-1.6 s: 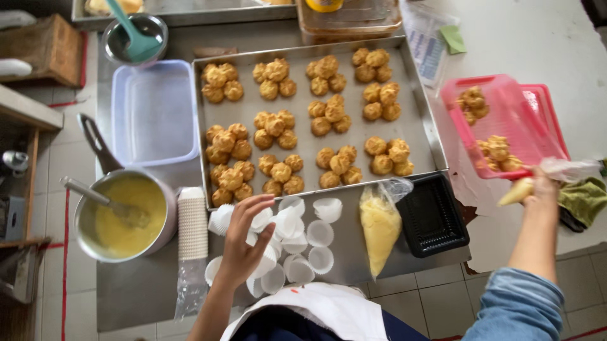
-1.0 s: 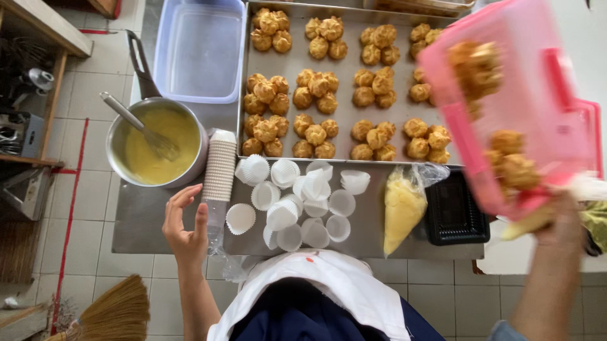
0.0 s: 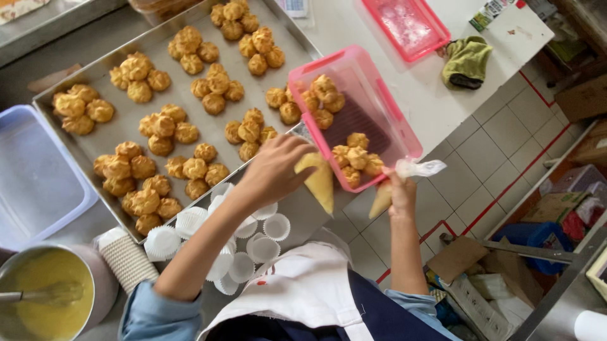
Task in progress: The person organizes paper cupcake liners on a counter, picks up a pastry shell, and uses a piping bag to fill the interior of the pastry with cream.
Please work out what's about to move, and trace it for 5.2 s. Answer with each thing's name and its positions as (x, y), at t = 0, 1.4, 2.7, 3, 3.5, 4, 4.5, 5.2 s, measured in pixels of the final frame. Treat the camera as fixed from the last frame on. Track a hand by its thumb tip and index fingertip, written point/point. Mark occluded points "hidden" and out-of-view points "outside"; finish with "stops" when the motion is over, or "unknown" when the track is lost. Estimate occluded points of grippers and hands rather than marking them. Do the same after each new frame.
small piping bag of cream: (394, 185) (317, 145) (320, 162) (350, 149) (428, 153) (434, 146) (430, 150) (428, 147)
golden choux pastry shell: (358, 157) (257, 189) (267, 191) (306, 172) (347, 130) (367, 149) stops
left hand: (314, 171)/(314, 150) (279, 197)/(263, 166) (288, 200)/(270, 171) (324, 189)/(313, 154) (349, 145)/(352, 114) (368, 166)/(376, 134) (375, 166)/(379, 133) (378, 162)/(381, 132)
right hand: (387, 169)/(391, 171) (335, 111)/(309, 136) (333, 140)/(312, 169) (377, 112)/(361, 136) (450, 136)/(445, 146) (457, 128)/(425, 144) (449, 141)/(412, 153) (455, 135)/(420, 149)

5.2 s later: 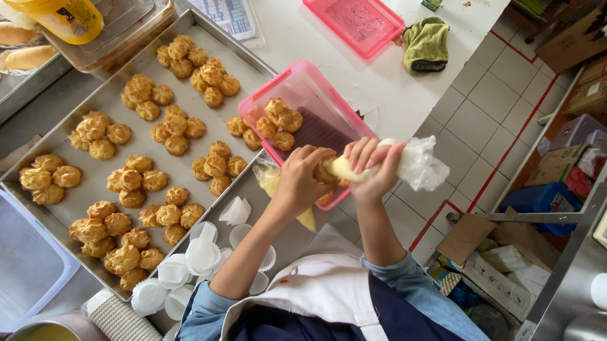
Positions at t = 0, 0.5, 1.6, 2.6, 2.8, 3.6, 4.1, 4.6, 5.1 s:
small piping bag of cream: (381, 162) (400, 148) (414, 164) (394, 169) (394, 167) (411, 157) (427, 165) (416, 171) (398, 170)
golden choux pastry shell: (324, 170) (301, 149) (298, 156) stops
golden choux pastry shell: (322, 157) (322, 157) (334, 156) (340, 173) (340, 173) (327, 140) stops
golden choux pastry shell: (344, 177) (344, 177) (344, 177) (344, 177) (344, 177) (344, 177) (338, 155) (334, 166) (341, 169)
left hand: (338, 184)/(333, 154) (297, 159)/(304, 136) (344, 170)/(343, 140) (351, 189)/(348, 160) (354, 187)/(349, 157) (331, 186)/(353, 164) (332, 152)/(343, 140) (331, 164)/(341, 154) (352, 187)/(350, 155)
right hand: (405, 145)/(375, 164) (409, 132)/(399, 130) (438, 141)/(415, 154) (414, 159)/(383, 171) (417, 154)/(387, 165) (417, 140)/(419, 144) (456, 143)/(431, 162) (440, 154)/(412, 172) (397, 163)/(370, 176)

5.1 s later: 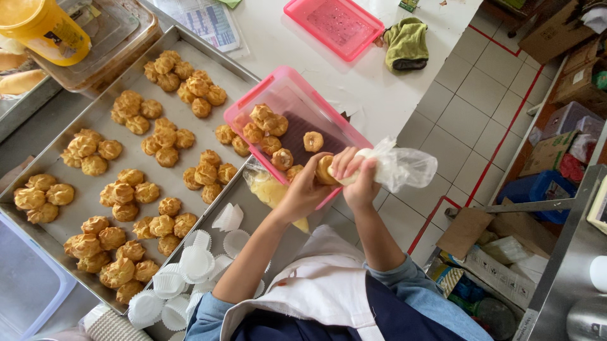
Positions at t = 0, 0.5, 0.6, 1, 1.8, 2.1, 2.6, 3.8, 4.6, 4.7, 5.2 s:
small piping bag of cream: (379, 166) (379, 165) (379, 164) (381, 163) (399, 158) (397, 157) (387, 159) (382, 166) (380, 151) (389, 155) (390, 159)
golden choux pastry shell: (313, 194) (313, 194) (313, 194) (313, 194) (313, 194) (313, 194) (306, 162) (326, 176) (312, 194) stops
left hand: (338, 187)/(334, 155) (338, 189)/(336, 159) (339, 189)/(336, 159) (340, 189)/(337, 160) (314, 207)/(312, 175) (312, 207)/(304, 178) (296, 163)/(312, 141) (337, 192)/(332, 158) (311, 206)/(323, 176) (301, 189)/(312, 164) (300, 183)/(307, 163)
right hand: (377, 159)/(353, 174) (378, 155)/(357, 174) (381, 153)/(360, 173) (386, 148)/(365, 168) (423, 139)/(408, 150) (414, 140)/(402, 143) (403, 142)/(390, 144) (379, 153)/(359, 170) (388, 139)/(380, 140) (398, 137)/(389, 136) (391, 138)/(391, 132)

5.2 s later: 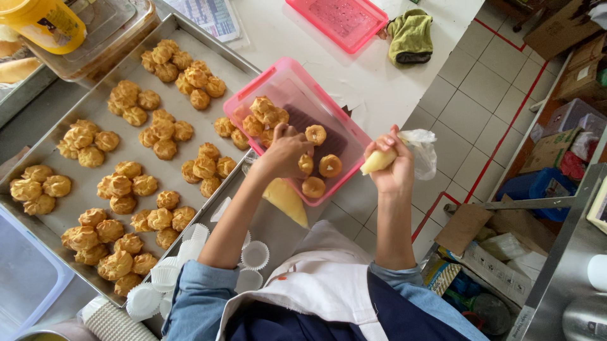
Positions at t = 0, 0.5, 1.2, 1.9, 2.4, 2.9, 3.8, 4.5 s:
small piping bag of cream: (393, 154) (388, 154) (350, 135) (349, 135) (303, 92) (285, 108) stops
golden choux pastry shell: (305, 164) (308, 154) (319, 172) (318, 170) (284, 156) (205, 187) (209, 261) (220, 252)
left hand: (301, 177)/(308, 157) (301, 155)/(313, 139) (335, 185)/(330, 158) (332, 185)/(329, 156) (288, 157)/(282, 136) (207, 192)/(200, 169) (223, 263)/(205, 247) (237, 262)/(217, 244)
right hand: (395, 133)/(395, 127) (408, 130)/(386, 152) (355, 127)/(337, 158) (356, 124)/(339, 156) (295, 103)/(306, 106) (268, 175)/(264, 157) (229, 244)/(233, 238) (236, 237)/(242, 235)

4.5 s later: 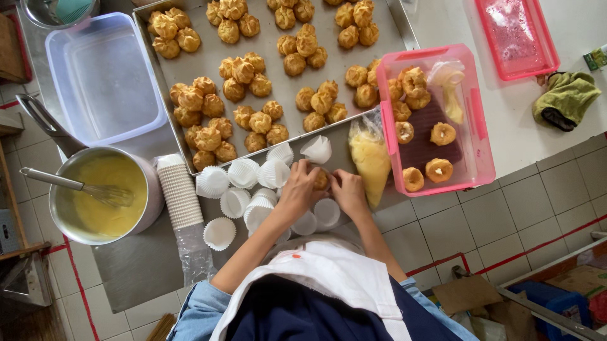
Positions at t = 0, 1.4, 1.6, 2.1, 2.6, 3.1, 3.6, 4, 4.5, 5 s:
golden choux pastry shell: (413, 179) (413, 179) (413, 179) (413, 179) (412, 167) (337, 176) (333, 170) (301, 171) (283, 169) (244, 149)
golden choux pastry shell: (320, 179) (148, 105) (150, 110) (145, 114) stops
white paper cupcake liner: (322, 188) (149, 104) (149, 107) (143, 112) stops
white paper cupcake liner: (326, 212) (322, 211) (326, 208) (337, 181) (332, 185) (333, 186) (326, 176) (295, 168) (275, 176) (242, 153)
left hand: (324, 196)/(319, 170) (152, 114)/(137, 95) (156, 103)/(137, 87) (327, 178)/(340, 161) (325, 175)/(322, 171) (325, 176)/(340, 171) (315, 172)/(330, 165) (304, 183)/(308, 160) (266, 159)/(282, 158) (257, 172)/(242, 132)
right hand: (330, 175)/(332, 176) (324, 206)/(327, 183) (326, 213)/(329, 191) (363, 182)/(371, 171) (411, 169)/(416, 152) (346, 181)/(349, 162) (335, 186)/(341, 173) (310, 185)/(305, 179) (283, 187)/(282, 171) (273, 188)/(269, 169)

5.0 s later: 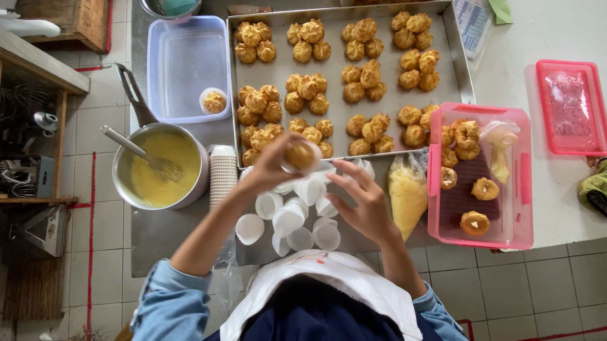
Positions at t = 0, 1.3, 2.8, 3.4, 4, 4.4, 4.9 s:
golden choux pastry shell: (474, 224) (474, 224) (363, 188) (299, 160) (171, 81) (175, 113) (170, 109)
golden choux pastry shell: (300, 155) (194, 104) (192, 109) stops
white paper cupcake liner: (303, 157) (194, 105) stops
white paper cupcake liner: (325, 203) (333, 203) (360, 193) (295, 163) (168, 85) (174, 117) (169, 107)
left hand: (309, 178)/(306, 139) (192, 92)/(198, 87) (351, 186)/(362, 176) (286, 160)/(293, 150) (119, 136)/(117, 118) (128, 175)/(119, 152) (200, 159)/(196, 142)
right hand: (327, 196)/(329, 177) (338, 198)/(340, 194) (370, 203)/(383, 183) (295, 179)/(298, 142) (152, 91)/(171, 74) (170, 124)/(168, 99) (192, 123)/(182, 94)

